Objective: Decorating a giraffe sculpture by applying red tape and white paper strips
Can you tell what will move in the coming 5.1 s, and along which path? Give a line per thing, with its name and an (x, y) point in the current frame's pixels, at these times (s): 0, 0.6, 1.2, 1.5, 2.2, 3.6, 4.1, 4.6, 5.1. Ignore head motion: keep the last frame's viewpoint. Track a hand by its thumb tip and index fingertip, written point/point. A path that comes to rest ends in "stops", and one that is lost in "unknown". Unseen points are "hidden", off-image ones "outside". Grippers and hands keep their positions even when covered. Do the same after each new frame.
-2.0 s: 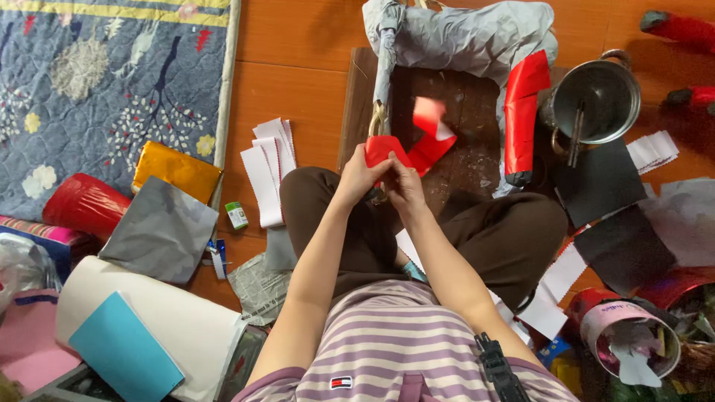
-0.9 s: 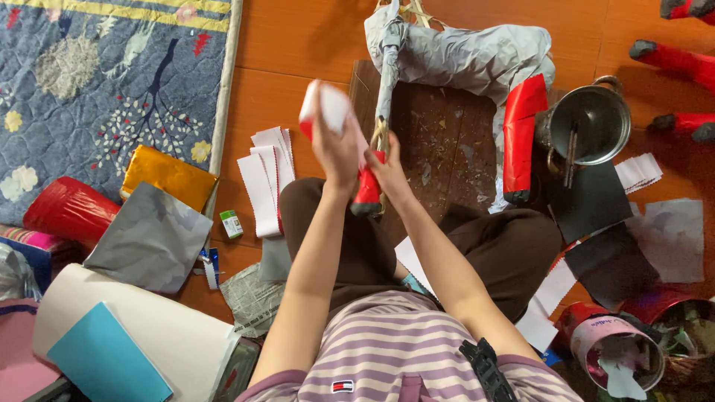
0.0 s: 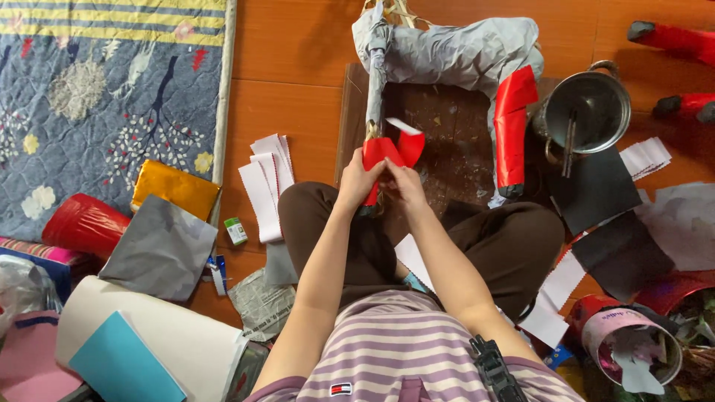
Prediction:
paper-covered bamboo giraffe sculpture: (441, 58) (438, 56) (441, 59) (436, 58) (442, 59) (429, 54) (427, 52) (439, 55) (446, 55)
red paper strip with white back: (397, 148) (355, 155) (359, 68) (402, 134) (388, 140) (393, 110) (355, 115) (370, 105) (379, 118)
pair of dark chopsticks: (569, 145) (569, 145) (569, 145) (569, 145) (569, 145) (569, 145) (569, 145) (569, 145) (578, 132)
left hand: (386, 163)/(369, 151) (390, 158)/(372, 142) (394, 95)/(378, 56) (373, 131)/(352, 124) (390, 150)/(377, 132) (381, 118)/(362, 105) (391, 132)/(366, 97) (361, 99)/(334, 73) (376, 91)/(377, 77)
right hand: (385, 160)/(388, 169) (365, 130)/(368, 142) (374, 161)/(372, 146) (380, 132)/(377, 142) (363, 133)/(364, 138) (373, 119)/(374, 130) (355, 98)/(358, 105) (411, 94)/(417, 75) (573, 152)/(577, 150)

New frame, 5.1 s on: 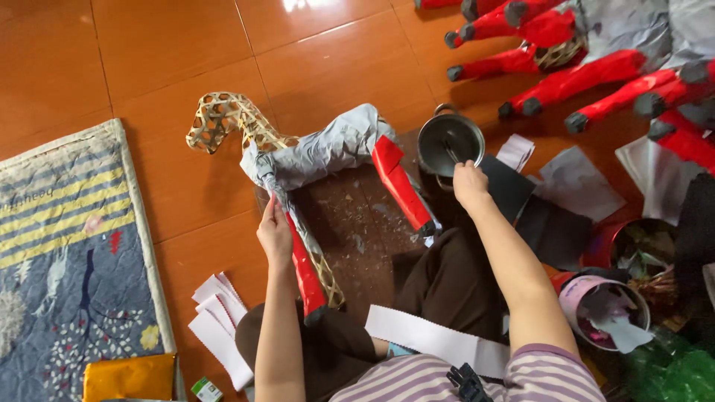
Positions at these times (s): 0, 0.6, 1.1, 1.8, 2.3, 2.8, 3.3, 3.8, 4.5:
paper-covered bamboo giraffe sculpture: (318, 154) (314, 159) (307, 161) (306, 161) (317, 154) stops
red paper strip with white back: (290, 223) (292, 212) (296, 207) (291, 206) (283, 208) (281, 205) (284, 205) (300, 207) (307, 199)
pair of dark chopsticks: (454, 156) (438, 161) (295, 218) (347, 158) (431, 178) (457, 155) (465, 166) stops
left hand: (277, 204)/(273, 193) (272, 208)/(268, 195) (280, 220)/(260, 200) (275, 219)/(252, 192) (276, 218)/(257, 189) (280, 216)/(256, 188) (285, 209)/(266, 187) (270, 202)/(268, 190) (294, 204)/(281, 200)
right hand: (460, 171)/(462, 169) (458, 189)/(453, 176) (325, 236)/(305, 226) (358, 197)/(355, 178) (445, 205)/(448, 198) (466, 180)/(470, 176) (380, 173)/(399, 149) (375, 166)/(395, 138) (301, 209)/(303, 212)

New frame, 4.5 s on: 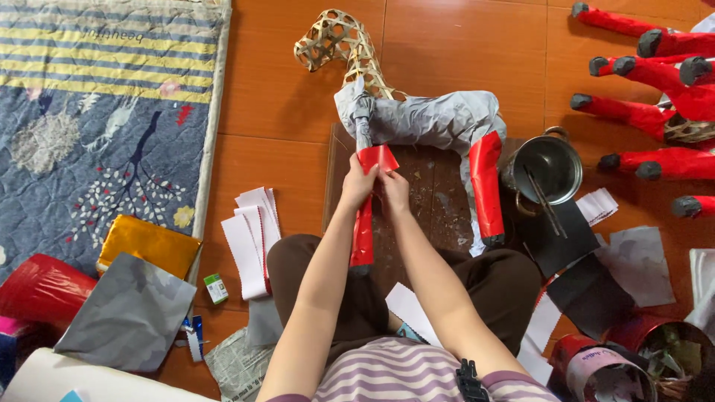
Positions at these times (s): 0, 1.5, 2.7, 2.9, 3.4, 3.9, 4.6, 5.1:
paper-covered bamboo giraffe sculpture: (416, 123) (444, 113) (405, 124) (413, 125) (384, 116) (380, 115) (376, 122) (376, 122)
red paper strip with white back: (373, 160) (362, 162) (401, 206) stops
black paper square: (561, 238) (561, 238) (561, 238) (573, 244) (566, 231) (579, 239) (447, 244) (438, 282)
left hand: (373, 161)/(360, 151) (362, 156)/(336, 149) (389, 200)/(391, 202) (392, 248)/(392, 247) (391, 244)/(387, 237) (393, 244)/(394, 233) (441, 267)/(422, 262) (422, 262)/(414, 267)
right hand: (376, 168)/(376, 173) (367, 207)/(377, 185) (565, 268)/(572, 280) (555, 268)/(556, 277) (556, 265)/(559, 277) (576, 273)/(593, 277) (487, 262)/(486, 266) (476, 255)/(482, 268)

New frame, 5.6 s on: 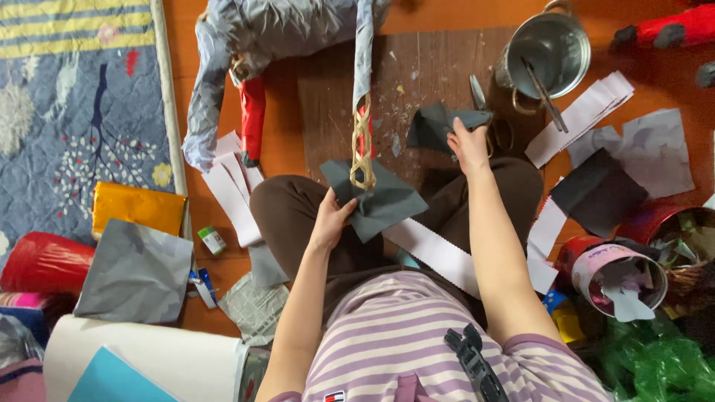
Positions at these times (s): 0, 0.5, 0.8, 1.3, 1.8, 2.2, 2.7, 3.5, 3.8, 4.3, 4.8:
paper-covered bamboo giraffe sculpture: (296, 22) (296, 22) (296, 22) (291, 32) (297, 32) (295, 35) (294, 36) (293, 39) (293, 38) (300, 22) (305, 16)
red paper strip with white back: (436, 254) (436, 254) (436, 254) (436, 254) (436, 254) (436, 254) (436, 254) (436, 254) (436, 254) (415, 227) (539, 83)
black paper square: (378, 199) (372, 199) (367, 187) (344, 169) (348, 164) (374, 181) (383, 173) (365, 180) (363, 178) (366, 178) (369, 177)
left hand: (359, 199)/(350, 181) (345, 191)/(335, 176) (337, 181)/(348, 176) (366, 190)/(348, 174) (370, 158)/(352, 153) (371, 151)/(332, 125) (383, 152)/(351, 123) (379, 149)/(375, 146) (383, 158)/(369, 150) (381, 159)/(370, 153) (383, 165)/(374, 156)
right hand: (456, 116)/(484, 120) (388, 187)/(391, 162) (401, 196)/(407, 149) (372, 165)/(375, 166) (369, 157)/(374, 155) (364, 159)/(368, 159) (405, 205)/(404, 207) (377, 174)/(388, 159) (380, 178)/(375, 162) (421, 224)/(425, 217) (562, 51)/(572, 52)

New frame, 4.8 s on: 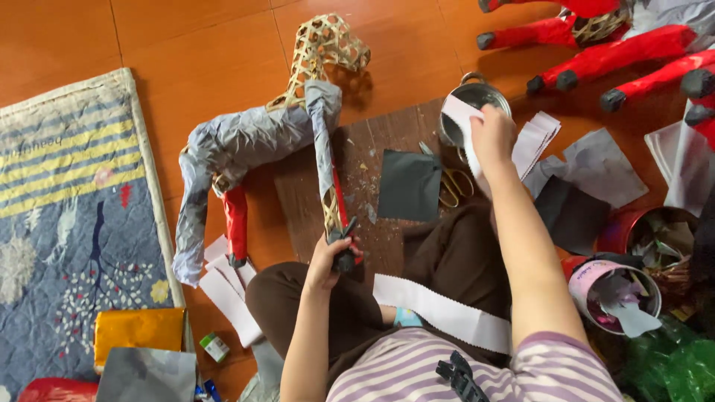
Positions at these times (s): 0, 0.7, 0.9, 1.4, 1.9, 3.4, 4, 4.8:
paper-covered bamboo giraffe sculpture: (263, 136) (257, 136) (256, 136) (256, 144) (258, 143) (263, 145) (262, 155) (263, 152)
red paper strip with white back: (469, 140) (461, 152) (422, 190) (315, 319) (337, 287) (338, 284) (205, 303) (323, 237)
black paper square: (343, 252) (339, 255) (339, 249) (329, 271) (345, 265) (337, 278) (320, 317) (320, 317)
left hand: (352, 239)/(344, 233) (346, 233)/(336, 233) (326, 222)/(329, 219) (278, 253)/(308, 247) (318, 247)/(320, 252) (326, 242)/(331, 233) (301, 198)/(270, 184) (352, 248)/(334, 233)
right hand: (473, 117)/(481, 116) (449, 128)/(446, 113) (410, 162)/(409, 164) (329, 261)/(313, 250) (365, 256)/(352, 280) (323, 232)/(328, 234) (323, 258)/(342, 223) (353, 241)/(353, 256)

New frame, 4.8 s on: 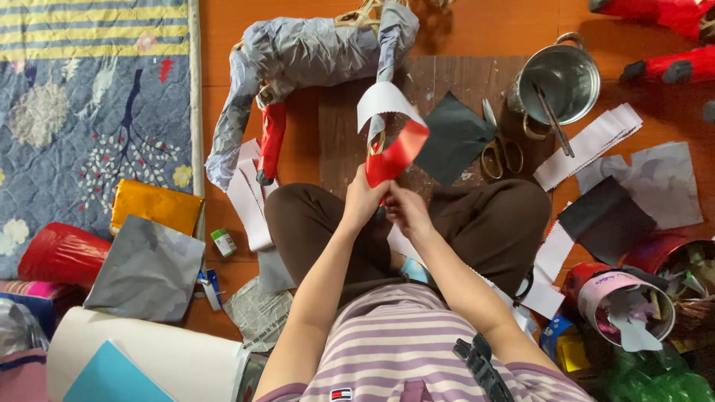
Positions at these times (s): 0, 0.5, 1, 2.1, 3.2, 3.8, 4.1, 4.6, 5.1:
paper-covered bamboo giraffe sculpture: (324, 53) (318, 54) (316, 54) (319, 74) (318, 77) (320, 77) (316, 77) (317, 81) (328, 83)
red paper strip with white back: (400, 140) (361, 128) (395, 133) (359, 158) (405, 143) (399, 90) (398, 128) (366, 123) (394, 138)
left hand: (389, 182)/(374, 163) (379, 169)/(345, 142) (435, 127)/(441, 96) (396, 182)/(355, 146) (399, 171)/(377, 139) (409, 102)/(391, 60) (395, 136)/(378, 123) (398, 147)/(357, 108) (393, 116)/(387, 92)
right hand: (391, 176)/(386, 192) (363, 158)/(366, 149) (374, 170)/(388, 153) (365, 152)/(368, 148) (369, 140)/(378, 135) (385, 148)/(384, 132) (392, 131)/(394, 149) (370, 106)/(364, 116) (506, 124)/(525, 111)

